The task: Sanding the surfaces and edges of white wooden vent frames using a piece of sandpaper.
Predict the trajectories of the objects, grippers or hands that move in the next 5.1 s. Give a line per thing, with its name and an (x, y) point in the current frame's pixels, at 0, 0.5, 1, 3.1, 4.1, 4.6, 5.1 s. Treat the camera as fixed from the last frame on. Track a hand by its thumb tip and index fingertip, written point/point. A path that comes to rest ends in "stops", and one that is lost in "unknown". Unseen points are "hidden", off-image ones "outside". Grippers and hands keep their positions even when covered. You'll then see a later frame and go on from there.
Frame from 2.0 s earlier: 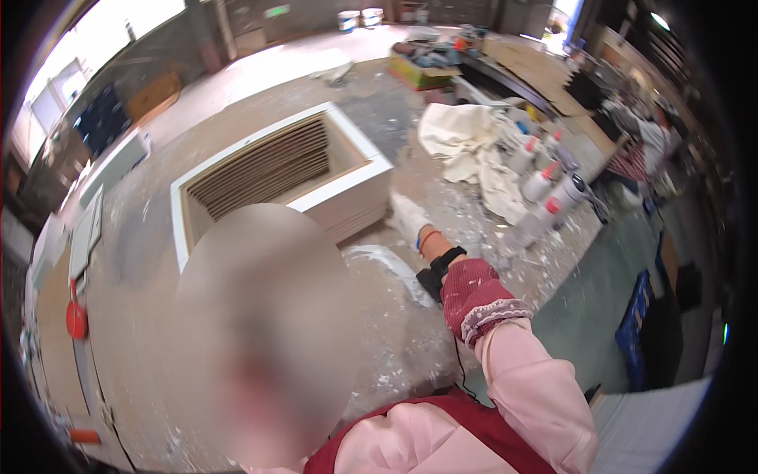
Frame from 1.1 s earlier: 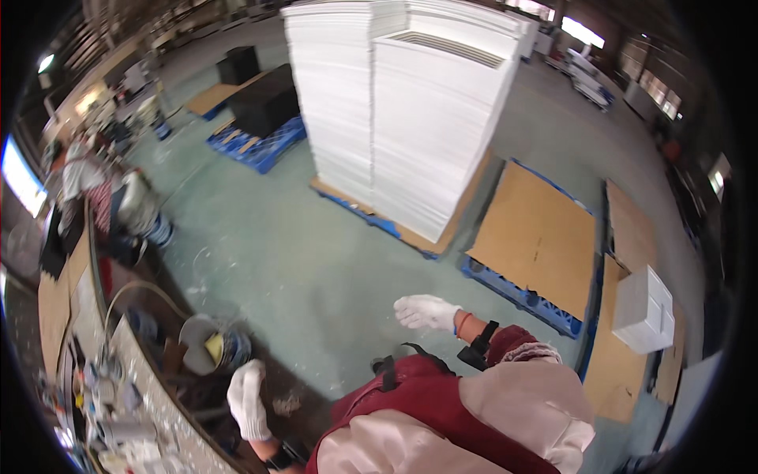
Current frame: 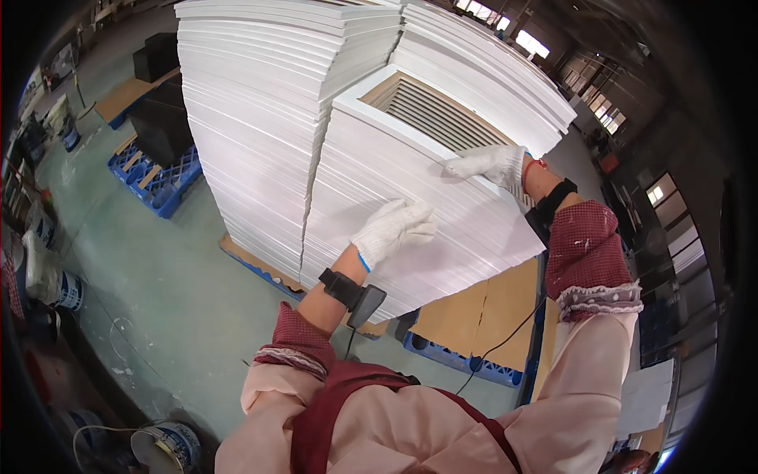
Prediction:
thick stack of white wooden frames: (429, 128) (436, 138) (438, 148) (410, 350) hidden hidden hidden
left hand: (428, 207)/(433, 215) (427, 210)/(428, 212) (375, 197)/(388, 197) outside/(331, 450) unknown
right hand: (446, 168)/(433, 172) (448, 173)/(439, 176) (452, 214)/(431, 202) (506, 212)/(470, 227) unknown

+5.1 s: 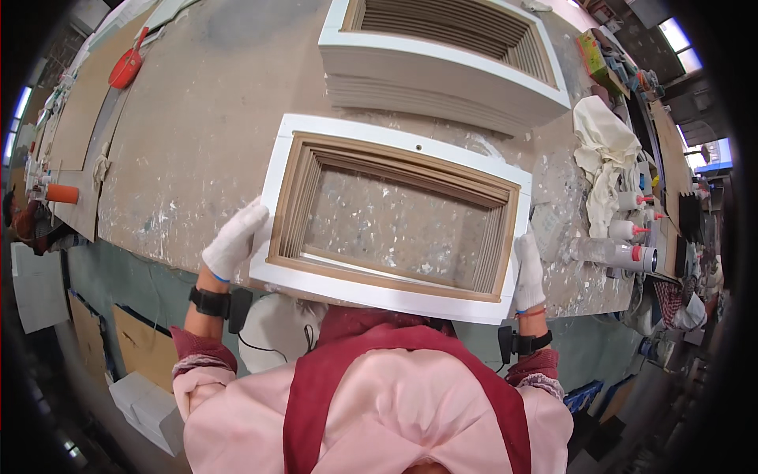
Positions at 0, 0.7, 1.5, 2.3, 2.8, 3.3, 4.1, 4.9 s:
thick stack of white wooden frames: (397, 219) (399, 232) (405, 239) (410, 246) (412, 247) (415, 247) (424, 251) (424, 255)
left hand: (262, 206)/(282, 197) (289, 231)/(285, 214) (282, 223)/(284, 215) (235, 255)/(260, 239) (230, 266)/(263, 242) (240, 265)/(266, 244) (284, 266)/(288, 254) (288, 272)/(288, 255)
right hand: (529, 235)/(514, 219) (616, 291)/(599, 244) (516, 284)/(508, 264) (519, 303)/(516, 282) (523, 303)/(516, 283) stops

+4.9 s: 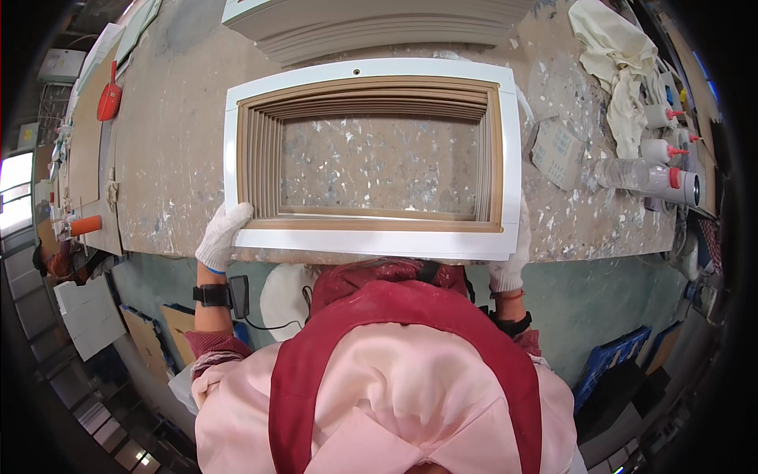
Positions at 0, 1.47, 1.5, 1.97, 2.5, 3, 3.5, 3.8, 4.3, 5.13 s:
right hand: (524, 213)/(513, 185) (518, 214)/(513, 188) (518, 214)/(514, 188) (505, 214)/(513, 190) (512, 215)/(514, 190) (498, 214)/(514, 189) (496, 216)/(516, 191) (496, 218)/(515, 189) (510, 217)/(513, 192) (509, 219)/(515, 194)

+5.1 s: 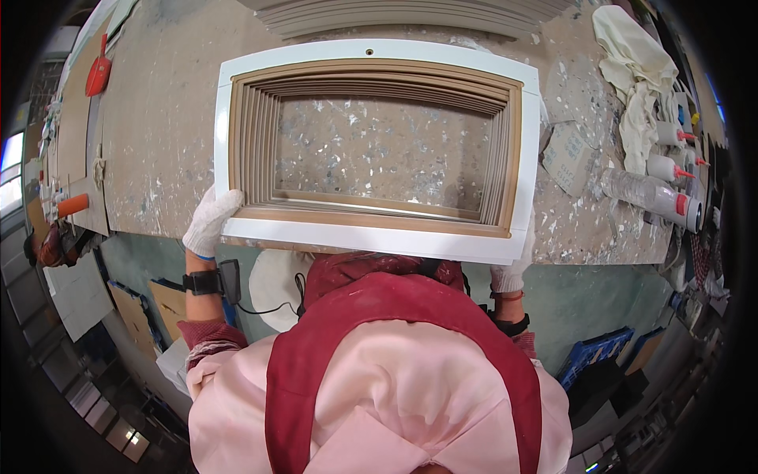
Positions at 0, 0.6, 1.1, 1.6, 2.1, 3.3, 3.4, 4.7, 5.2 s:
thick stack of white wooden frames: (377, 150) (423, 141) (510, 152) hidden hidden hidden hidden hidden hidden
left hand: (236, 194)/(242, 178) (312, 145)/(310, 133) (456, 190)/(440, 134) (543, 317)/(560, 300) (552, 336)/(557, 321) (537, 330)/(537, 328) (539, 345)/(538, 341) outside outside
right hand: (513, 219)/(520, 193) (495, 182)/(496, 160) (491, 340)/(501, 321) (480, 436)/(480, 435) outside outside outside outside outside

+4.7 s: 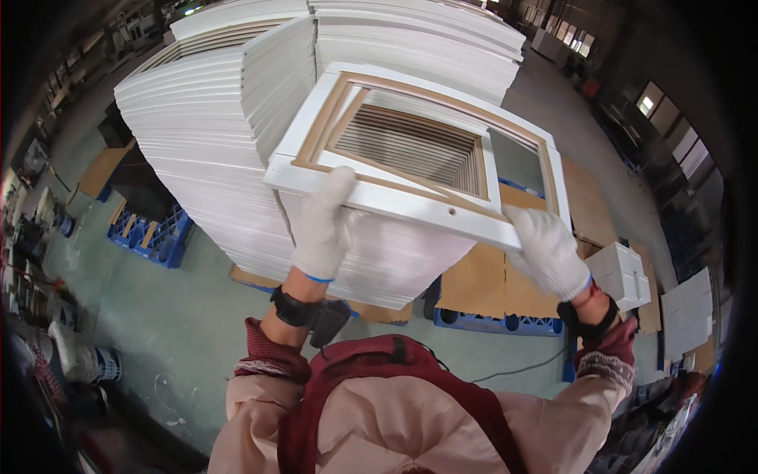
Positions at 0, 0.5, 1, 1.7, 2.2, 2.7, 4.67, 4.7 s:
thin stack of white wooden frames: (420, 154) (386, 140) (396, 142) (397, 144) (390, 144) (393, 145) hidden hidden
left hand: (344, 178)/(351, 166) (307, 137)/(318, 162) (324, 148)/(317, 172) (372, 190)/(364, 163) (372, 193)/(367, 161) (341, 253)/(323, 204) unknown
right hand: (515, 242)/(511, 214) (449, 204)/(448, 174) (486, 227)/(482, 186) (500, 200)/(508, 172) (495, 188)/(502, 166) (492, 242)/(507, 209) unknown

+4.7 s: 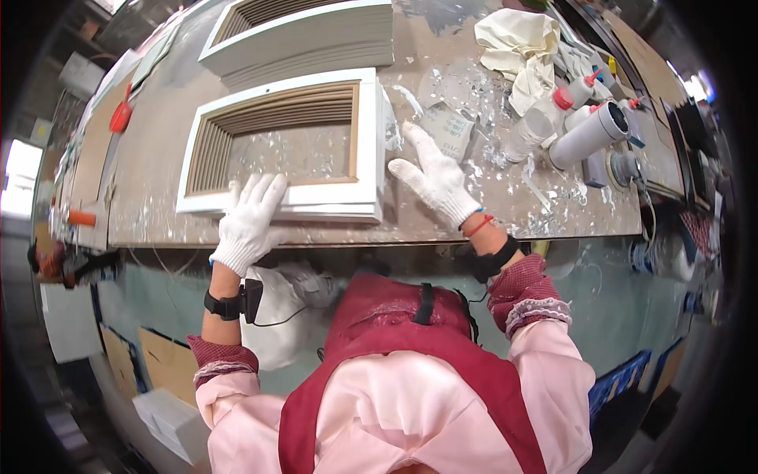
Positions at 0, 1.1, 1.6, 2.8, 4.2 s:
left hand: (282, 234)/(281, 179) (262, 231)/(261, 201) (254, 231)/(251, 204) (299, 89)/(287, 102) (290, 106)/(303, 104)
right hand: (396, 169)/(409, 129) (336, 194)/(372, 150) (350, 184)/(388, 151) (328, 193)/(371, 154) (329, 186)/(362, 148)

